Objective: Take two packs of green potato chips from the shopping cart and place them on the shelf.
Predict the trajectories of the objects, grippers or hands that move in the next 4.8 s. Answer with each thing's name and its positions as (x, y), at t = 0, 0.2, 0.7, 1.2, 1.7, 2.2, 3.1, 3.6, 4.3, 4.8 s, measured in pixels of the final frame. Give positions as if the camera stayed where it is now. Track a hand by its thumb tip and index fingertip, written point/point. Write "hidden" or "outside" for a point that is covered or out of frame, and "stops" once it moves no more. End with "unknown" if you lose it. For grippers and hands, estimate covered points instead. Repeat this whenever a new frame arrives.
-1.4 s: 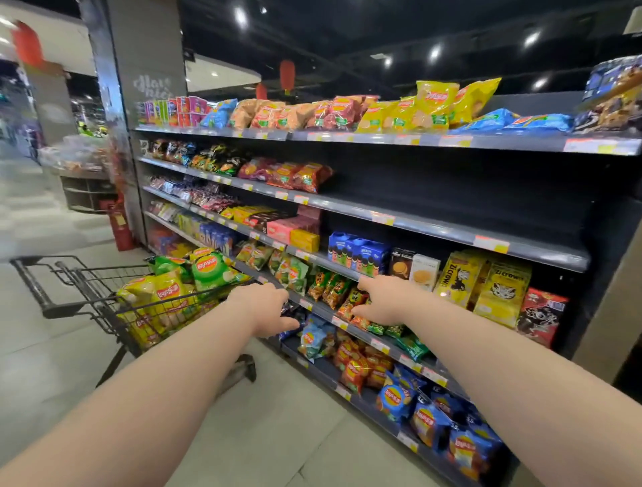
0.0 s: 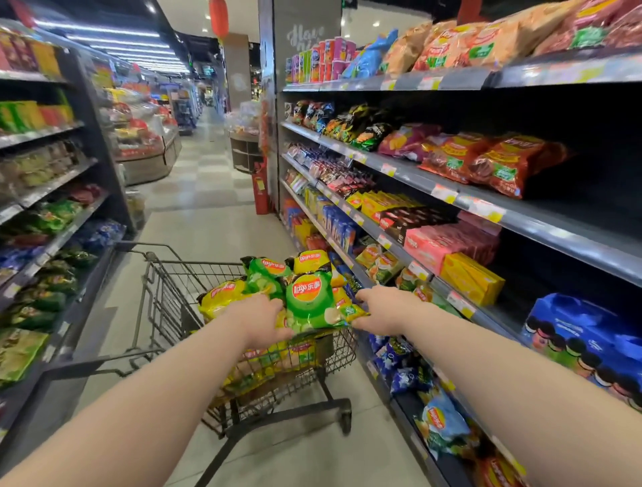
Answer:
green Lay's cucumber chip bag: (268, 277) (268, 277) (268, 277) (268, 277) (269, 281) (267, 289) (299, 247) (364, 201) (468, 176) (514, 160)
green Lay's cucumber chip bag: (312, 300) (312, 300) (312, 300) (312, 300) (311, 298) (310, 301) (359, 262) (436, 196) (615, 185) outside
left hand: (295, 329)/(282, 300) (289, 298)/(279, 280) (288, 277)/(278, 267) (285, 273)/(269, 262) (271, 273)/(248, 262) (271, 274)/(253, 280) (303, 237)/(284, 234) (366, 194)/(349, 183) (462, 168)/(448, 154) (505, 153)/(493, 138)
right hand: (347, 318)/(356, 294) (332, 291)/(339, 270) (328, 276)/(332, 266) (324, 281)/(330, 275) (314, 294)/(328, 286) (315, 292)/(328, 290) (364, 259)/(373, 255) (446, 193)/(452, 188) (631, 176)/outside outside

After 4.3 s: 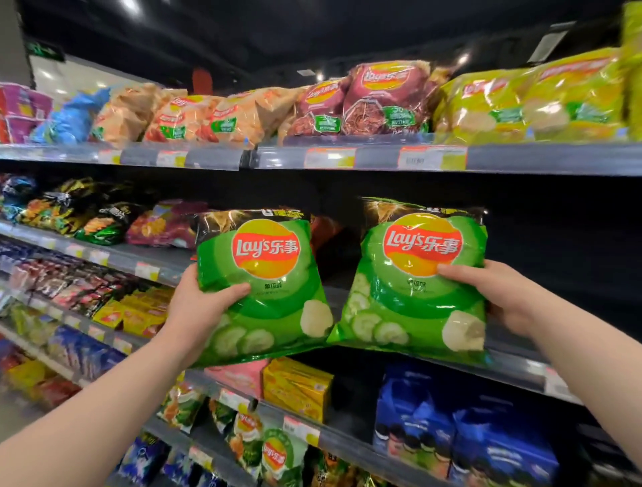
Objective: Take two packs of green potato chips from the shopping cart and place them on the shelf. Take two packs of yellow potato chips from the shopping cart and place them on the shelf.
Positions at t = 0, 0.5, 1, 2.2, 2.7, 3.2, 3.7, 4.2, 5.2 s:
green Lay's cucumber chip bag: (261, 286) (303, 244) (335, 238) (361, 238) (370, 236) stops
green Lay's cucumber chip bag: (416, 278) (441, 251) (454, 245) (444, 246) (449, 242) stops
left hand: (252, 287)/(224, 264) (292, 244)/(273, 226) (324, 236)/(309, 219) (351, 241)/(336, 221) (362, 234)/(347, 211) (370, 243)/(350, 223) (362, 246)/(337, 218) (361, 246)/(346, 217) (345, 274)/(328, 240)
right hand: (433, 272)/(434, 269) (451, 238)/(462, 237) (453, 235)/(476, 232) (429, 215)/(442, 203) (382, 247)/(398, 235) (383, 255)/(401, 243) (382, 257)/(395, 242) (380, 258)/(391, 242) (363, 274)/(367, 246)

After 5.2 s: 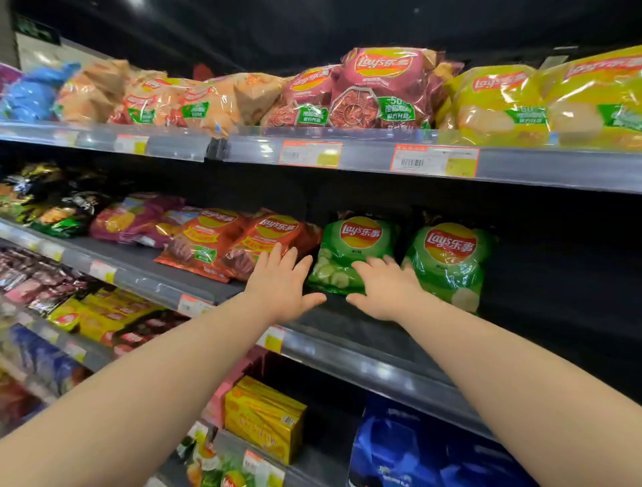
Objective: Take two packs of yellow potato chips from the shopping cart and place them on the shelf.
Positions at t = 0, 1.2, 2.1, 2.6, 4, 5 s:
left hand: (324, 292)/(308, 250) outside unknown
right hand: (345, 294)/(353, 260) outside outside outside outside outside

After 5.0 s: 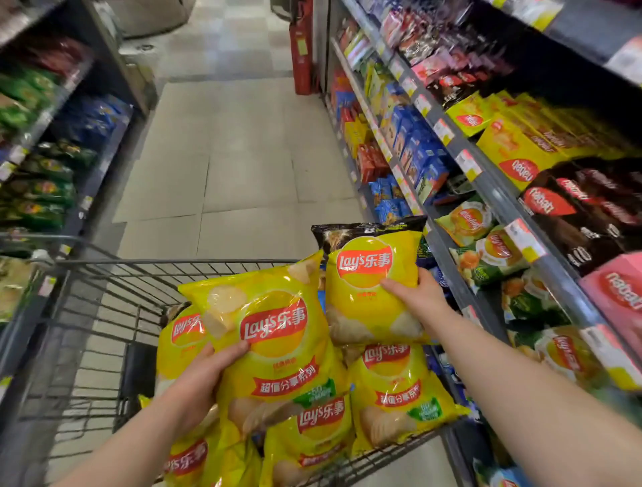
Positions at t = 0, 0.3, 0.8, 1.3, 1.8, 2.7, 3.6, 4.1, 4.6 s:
yellow Lay's share-size chip bag: (273, 343) (250, 367) outside hidden hidden hidden hidden hidden hidden
yellow Lay's chip bag with black top: (371, 281) (419, 308) outside hidden hidden hidden hidden hidden hidden
left hand: (255, 346)/(247, 330) (230, 354)/(226, 323) outside/(340, 414) unknown
right hand: (380, 281)/(399, 270) (431, 311)/(468, 291) outside unknown

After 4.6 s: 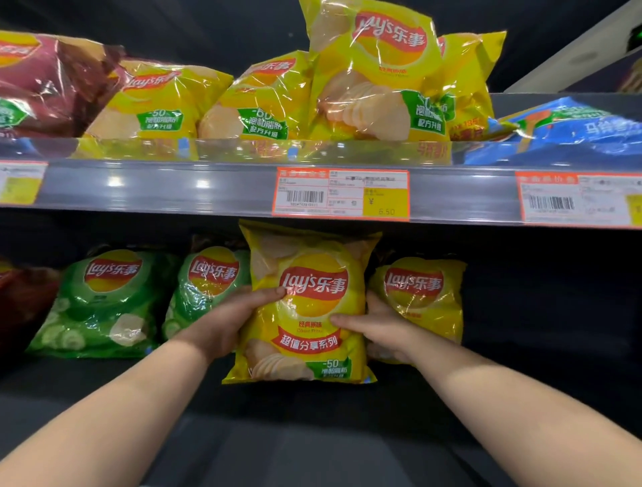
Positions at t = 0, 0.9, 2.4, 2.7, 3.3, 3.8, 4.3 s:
yellow Lay's share-size chip bag: (307, 304) (307, 306) outside stops
left hand: (296, 297)/(290, 291) (296, 284)/(274, 270) unknown

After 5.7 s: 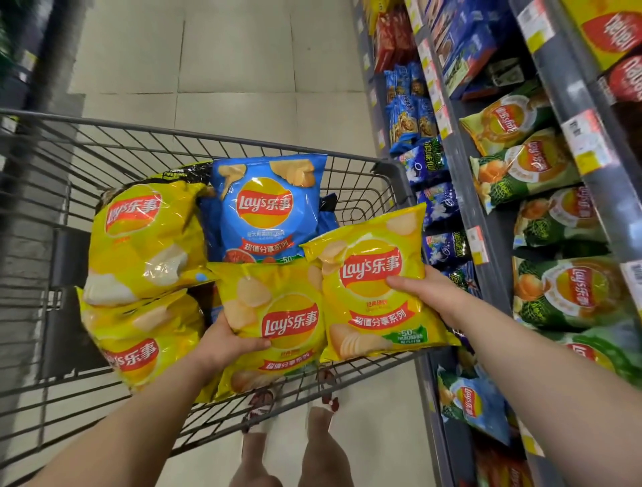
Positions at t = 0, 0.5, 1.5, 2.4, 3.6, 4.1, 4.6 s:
yellow Lay's share-size chip bag: (273, 323) (293, 317) (372, 278) hidden hidden hidden hidden
yellow Lay's share-size chip bag: (376, 286) (408, 279) outside hidden hidden hidden hidden
left hand: (277, 347)/(250, 311) (296, 333)/(265, 296) (351, 325)/(344, 214) unknown
right hand: (385, 284)/(390, 267) (411, 278)/(424, 261) unknown

